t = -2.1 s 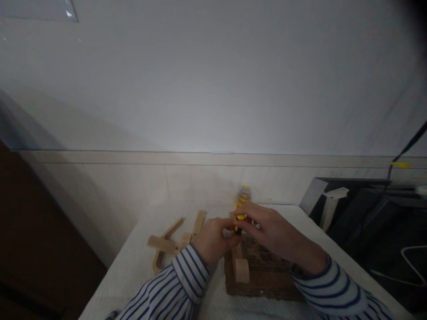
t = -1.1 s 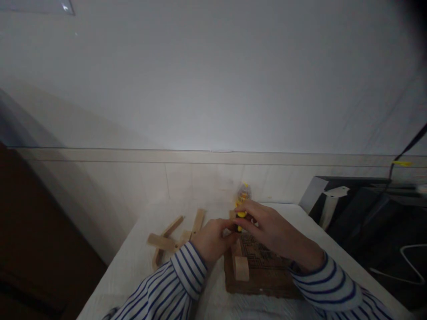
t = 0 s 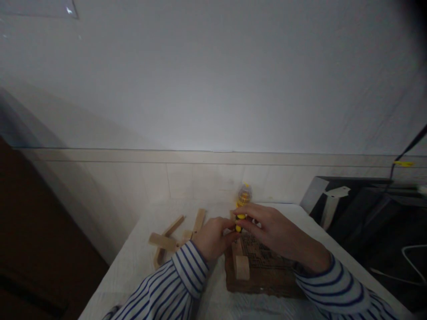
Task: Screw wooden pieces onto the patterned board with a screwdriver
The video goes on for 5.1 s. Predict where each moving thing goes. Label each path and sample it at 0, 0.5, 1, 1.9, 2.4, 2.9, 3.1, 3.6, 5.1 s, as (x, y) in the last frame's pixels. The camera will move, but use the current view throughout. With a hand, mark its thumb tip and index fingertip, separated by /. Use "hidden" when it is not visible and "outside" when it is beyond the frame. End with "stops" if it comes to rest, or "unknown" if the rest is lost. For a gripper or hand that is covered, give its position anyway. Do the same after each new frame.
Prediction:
right hand: (241, 222)/(233, 217) (237, 221)/(234, 215) (242, 223)/(230, 216) (236, 225)/(236, 222) (242, 222)/(232, 219) (240, 223)/(236, 217) (239, 222)/(235, 215) (241, 223)/(230, 213) (240, 224)/(230, 208)

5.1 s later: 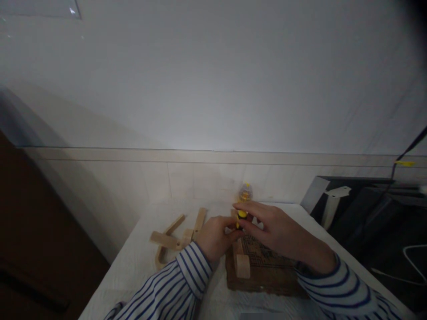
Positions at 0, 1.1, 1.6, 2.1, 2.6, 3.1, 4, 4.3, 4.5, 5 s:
right hand: (241, 223)/(231, 207) (242, 219)/(236, 214) (238, 220)/(233, 215) (236, 218)/(231, 212) (236, 220)/(233, 218) (236, 217)/(233, 215) (241, 221)/(233, 207) (241, 221)/(232, 214) stops

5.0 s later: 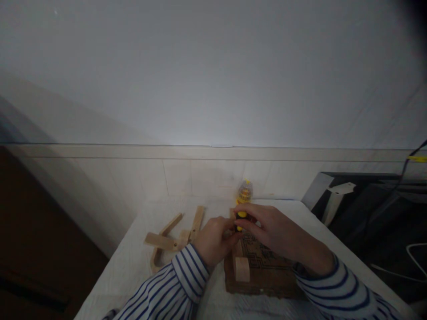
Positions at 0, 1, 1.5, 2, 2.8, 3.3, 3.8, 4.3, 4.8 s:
right hand: (239, 223)/(233, 217) (242, 222)/(233, 204) (243, 220)/(235, 215) (243, 220)/(237, 216) (242, 221)/(230, 213) (241, 221)/(233, 215) (239, 222)/(233, 214) (238, 223)/(231, 213) (241, 222)/(232, 219)

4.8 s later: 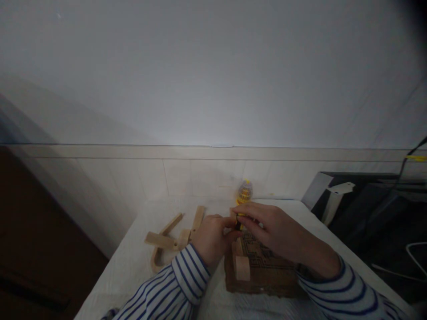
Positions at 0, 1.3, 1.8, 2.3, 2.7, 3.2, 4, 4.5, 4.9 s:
right hand: (241, 221)/(232, 218) (245, 221)/(231, 210) (241, 220)/(233, 218) (240, 219)/(234, 217) (242, 221)/(231, 206) (240, 221)/(233, 216) (241, 224)/(233, 209) (241, 221)/(234, 219) (240, 222)/(237, 218)

